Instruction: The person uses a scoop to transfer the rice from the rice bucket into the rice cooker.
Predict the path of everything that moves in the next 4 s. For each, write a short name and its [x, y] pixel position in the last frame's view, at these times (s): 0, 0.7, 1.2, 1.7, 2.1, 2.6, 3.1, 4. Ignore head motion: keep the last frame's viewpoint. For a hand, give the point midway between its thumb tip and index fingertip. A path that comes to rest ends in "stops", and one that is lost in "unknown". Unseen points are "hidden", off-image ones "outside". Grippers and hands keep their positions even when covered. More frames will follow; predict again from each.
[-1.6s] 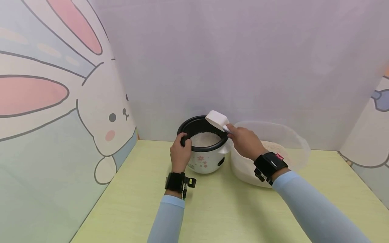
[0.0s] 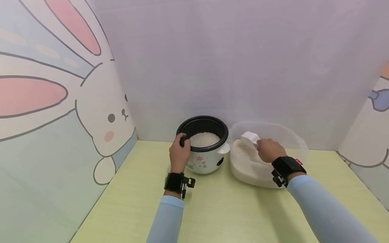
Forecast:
white plastic rice scoop: [251, 140] [251, 149] [250, 150] [248, 150] [247, 151] [246, 153] [246, 153] [245, 147]
right hand: [259, 149] [260, 156] [259, 158] [258, 159] [255, 160] [252, 159] [251, 158] [256, 148]

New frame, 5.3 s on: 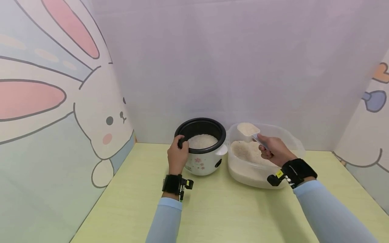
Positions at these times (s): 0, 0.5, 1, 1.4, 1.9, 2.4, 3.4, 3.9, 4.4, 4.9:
white plastic rice scoop: [250, 132] [248, 124] [235, 120] [227, 120] [226, 120] [226, 120] [225, 119] [224, 120] stops
right hand: [258, 137] [252, 133] [240, 129] [232, 128] [232, 127] [230, 129] stops

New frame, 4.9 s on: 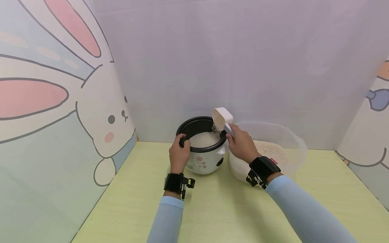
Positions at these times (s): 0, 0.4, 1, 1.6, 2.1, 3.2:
white plastic rice scoop: [223, 119] [221, 119] [215, 122] [227, 117] [251, 127] [274, 145]
right hand: [230, 130] [230, 131] [227, 134] [239, 131] [260, 139] [280, 155]

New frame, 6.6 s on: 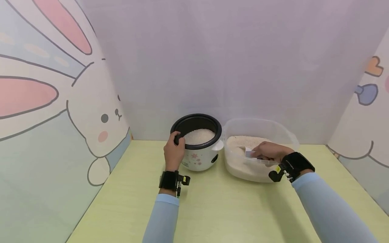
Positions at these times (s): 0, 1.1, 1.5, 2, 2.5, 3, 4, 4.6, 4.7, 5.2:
white plastic rice scoop: [246, 152] [242, 139] [245, 132] [243, 124] [236, 116] [225, 115] [222, 114] stops
right hand: [252, 155] [256, 143] [257, 137] [252, 130] [243, 124] [231, 123] [227, 123] stops

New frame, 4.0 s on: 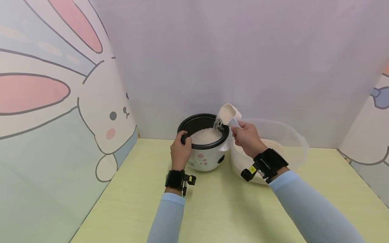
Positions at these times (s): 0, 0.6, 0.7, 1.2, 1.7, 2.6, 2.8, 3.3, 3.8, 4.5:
white plastic rice scoop: [230, 115] [229, 114] [229, 114] [228, 114] [224, 115] [220, 120] [220, 120] [240, 115] [258, 133] [264, 142]
right hand: [235, 124] [234, 123] [233, 124] [232, 124] [230, 124] [229, 130] [230, 131] [248, 129] [265, 143] [273, 153]

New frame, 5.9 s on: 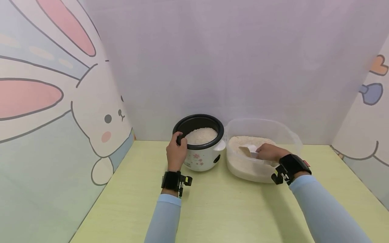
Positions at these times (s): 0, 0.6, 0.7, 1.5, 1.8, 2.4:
white plastic rice scoop: [249, 151] [247, 152] [247, 152] [246, 152] [246, 150] [243, 143]
right hand: [257, 158] [254, 158] [254, 157] [255, 155] [256, 152] [258, 145]

